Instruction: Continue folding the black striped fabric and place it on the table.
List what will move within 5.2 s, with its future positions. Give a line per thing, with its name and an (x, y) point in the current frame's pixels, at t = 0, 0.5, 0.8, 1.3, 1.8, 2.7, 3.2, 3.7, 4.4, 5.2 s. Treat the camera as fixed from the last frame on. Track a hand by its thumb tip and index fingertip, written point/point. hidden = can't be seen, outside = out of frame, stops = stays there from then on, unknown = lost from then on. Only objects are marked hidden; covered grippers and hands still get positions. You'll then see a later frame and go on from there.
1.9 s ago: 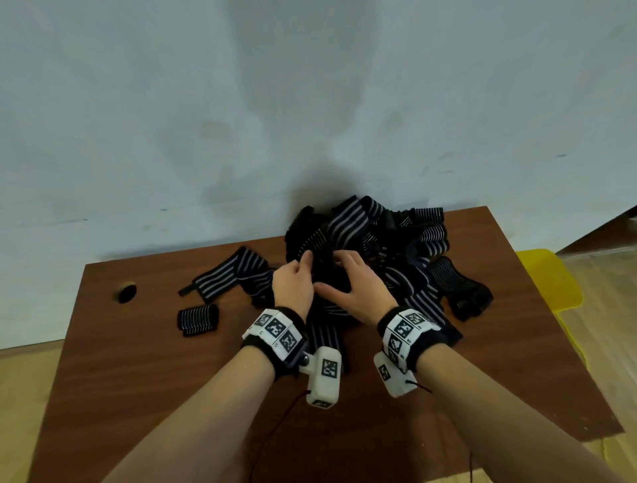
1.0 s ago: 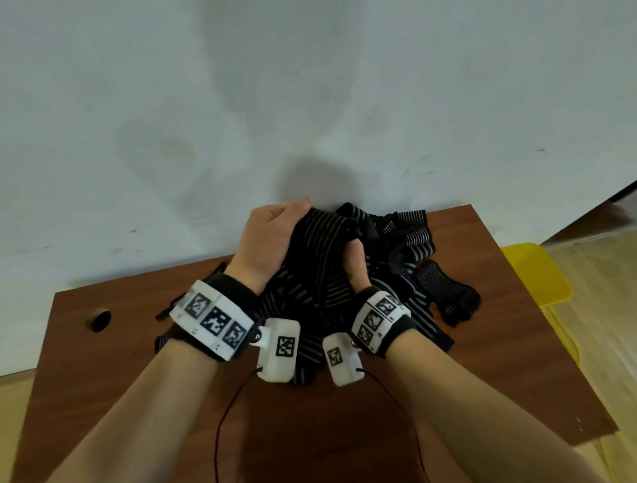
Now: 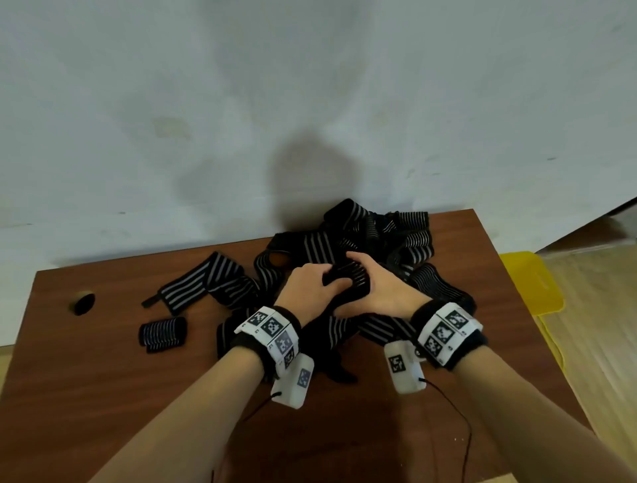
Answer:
black thin-striped fabric band: (345, 281) (345, 260) (360, 248) (371, 226) (340, 237) (288, 330) (249, 320) (277, 305) (286, 294) (275, 302)
left hand: (351, 279)/(344, 276) (331, 260)/(333, 262) (319, 261)/(314, 274) (321, 247)/(324, 249) (247, 261)/(248, 220) (272, 317)/(286, 289) (218, 296)/(232, 285) (206, 326)/(200, 323) (116, 317)/(122, 307) (264, 308)/(267, 317)
right hand: (334, 306)/(335, 263) (382, 254)/(399, 250) (421, 220)/(418, 221) (398, 217)/(391, 210) (368, 224)/(358, 215) (291, 307)/(276, 302) (226, 395)/(279, 286) (390, 278)/(400, 260) (460, 260)/(471, 256) (294, 322)/(302, 275)

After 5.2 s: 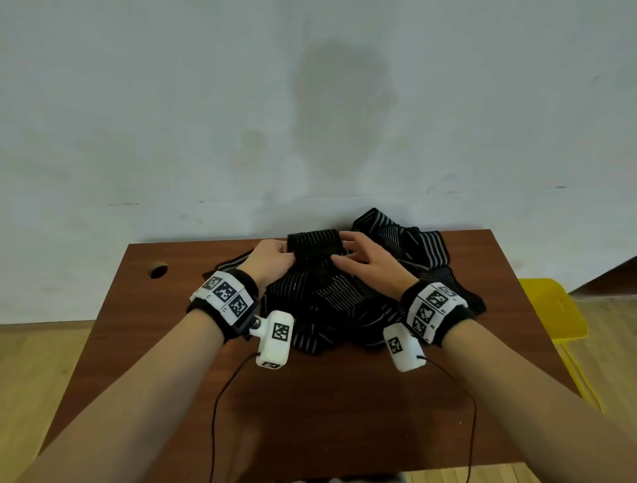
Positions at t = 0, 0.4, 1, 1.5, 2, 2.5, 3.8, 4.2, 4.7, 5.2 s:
black thin-striped fabric band: (315, 251) (305, 252) (293, 299) (287, 305) (311, 320) (340, 322) (291, 316) (279, 315) (275, 334) (276, 316)
left hand: (306, 255)/(308, 262) (299, 256)/(297, 250) (280, 301)/(286, 283) (297, 329)/(286, 305) (270, 287)/(274, 290) (300, 310)/(300, 280) (259, 271)/(277, 267) (246, 271)/(282, 271) (259, 276)/(265, 268) (257, 273)/(269, 272)
right hand: (328, 259)/(335, 238) (312, 262)/(308, 266) (291, 292)/(297, 287) (279, 305)/(289, 297) (355, 268)/(346, 260) (368, 268)/(354, 267) (306, 287)/(304, 285) (294, 277)/(292, 272) (283, 281)/(284, 277) (283, 281)/(292, 278)

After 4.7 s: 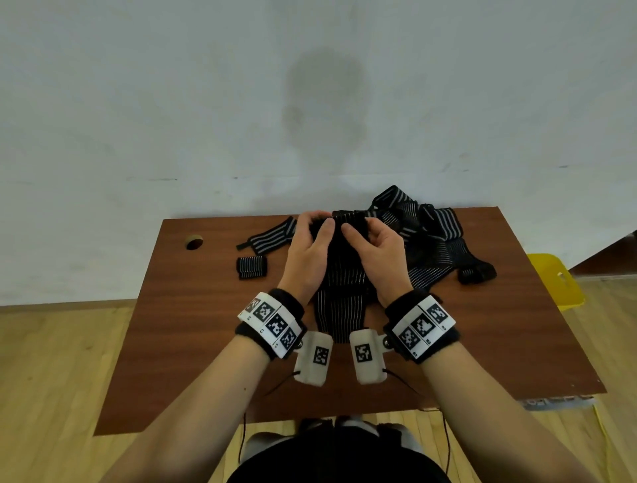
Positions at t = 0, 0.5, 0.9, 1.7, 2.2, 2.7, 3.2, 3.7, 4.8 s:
black thin-striped fabric band: (341, 271) (340, 258) (340, 250) (338, 246) (341, 244) (327, 242) (323, 238) (325, 254) (335, 260)
left hand: (332, 221)/(333, 217) (324, 222)/(334, 221) (322, 214)/(331, 216) (320, 207)/(331, 223) (336, 217)/(337, 212) (316, 205)/(319, 201) (301, 191)/(310, 190) (303, 201)/(312, 204) (323, 223)/(340, 230)
right hand: (347, 228)/(346, 226) (345, 229)/(351, 228) (352, 221)/(353, 225) (352, 222)/(350, 221) (357, 206)/(350, 213) (338, 260)/(341, 255) (328, 279)/(328, 266) (323, 273)/(324, 260) (344, 236)/(341, 230)

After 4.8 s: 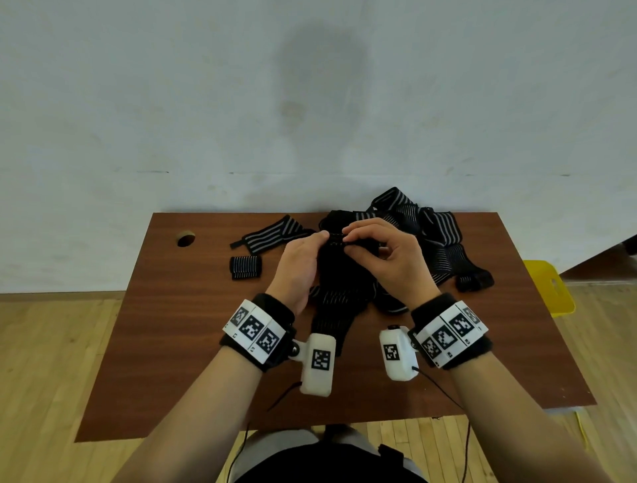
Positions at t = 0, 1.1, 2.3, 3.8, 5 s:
black thin-striped fabric band: (338, 274) (345, 269) (353, 273) (351, 283) (347, 283)
left hand: (326, 233)/(345, 241) (331, 233)/(344, 247) (343, 238)/(347, 232) (345, 251)/(349, 254) (341, 259)/(349, 252)
right hand: (349, 249)/(346, 243) (354, 239)/(352, 235) (368, 249)/(365, 238) (367, 266)/(364, 258) (362, 268)/(357, 256)

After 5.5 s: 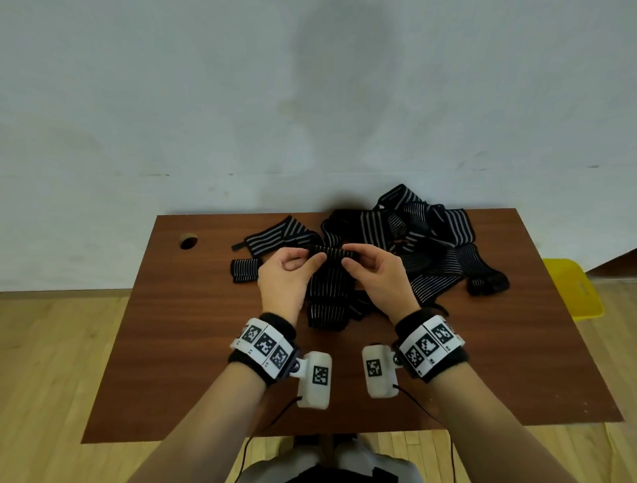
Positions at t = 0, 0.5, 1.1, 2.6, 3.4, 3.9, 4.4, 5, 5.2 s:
black thin-striped fabric band: (330, 281) (331, 287) (333, 277) (331, 293) (322, 295) (325, 295) (330, 294) (332, 284) (335, 275)
left hand: (322, 254)/(308, 251) (324, 255)/(326, 257) (328, 239)/(332, 254) (328, 255)/(332, 264) (317, 252)/(325, 263) (317, 263)/(322, 256) (329, 258)/(342, 264) (325, 250)/(324, 253) (333, 262)/(327, 249)
right hand: (346, 262)/(343, 248) (347, 267)/(341, 258) (338, 263)/(339, 248) (347, 281)/(343, 266) (332, 279)/(335, 262) (331, 275)/(331, 257) (340, 287)/(337, 258) (346, 288)/(348, 285) (354, 261)/(354, 261)

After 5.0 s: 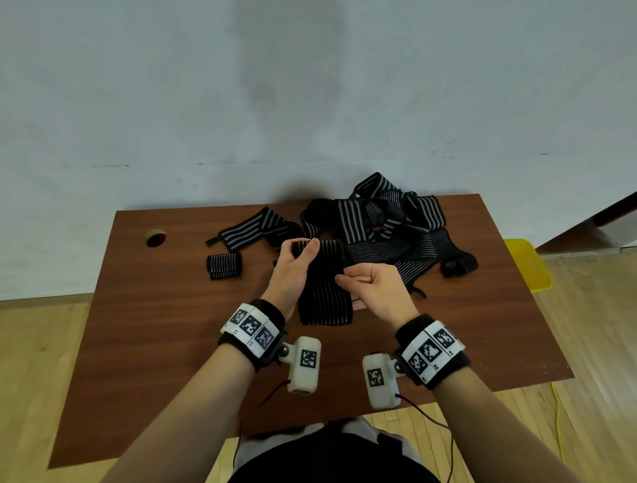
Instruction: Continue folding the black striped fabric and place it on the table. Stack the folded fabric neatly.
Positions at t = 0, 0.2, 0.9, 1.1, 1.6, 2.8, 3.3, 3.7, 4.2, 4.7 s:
black thin-striped fabric band: (323, 275) (327, 266) (325, 285) (325, 286) (334, 283) (233, 294) (228, 288) (223, 283) stops
left hand: (315, 241)/(313, 244) (324, 252)/(316, 240) (321, 272)/(322, 269) (326, 283)/(323, 267) (331, 265)/(331, 275) (213, 287)/(212, 287) (210, 282)/(209, 283) (199, 275)/(198, 276) (280, 217)/(284, 215) (368, 260)/(355, 243)
right hand: (338, 278)/(339, 274) (348, 250)/(344, 250) (335, 290)/(330, 262) (338, 270)/(325, 279) (344, 290)/(337, 267) (233, 289)/(237, 291) (235, 281)/(242, 280) (234, 278)/(242, 270) (295, 233)/(288, 225) (366, 261)/(362, 246)

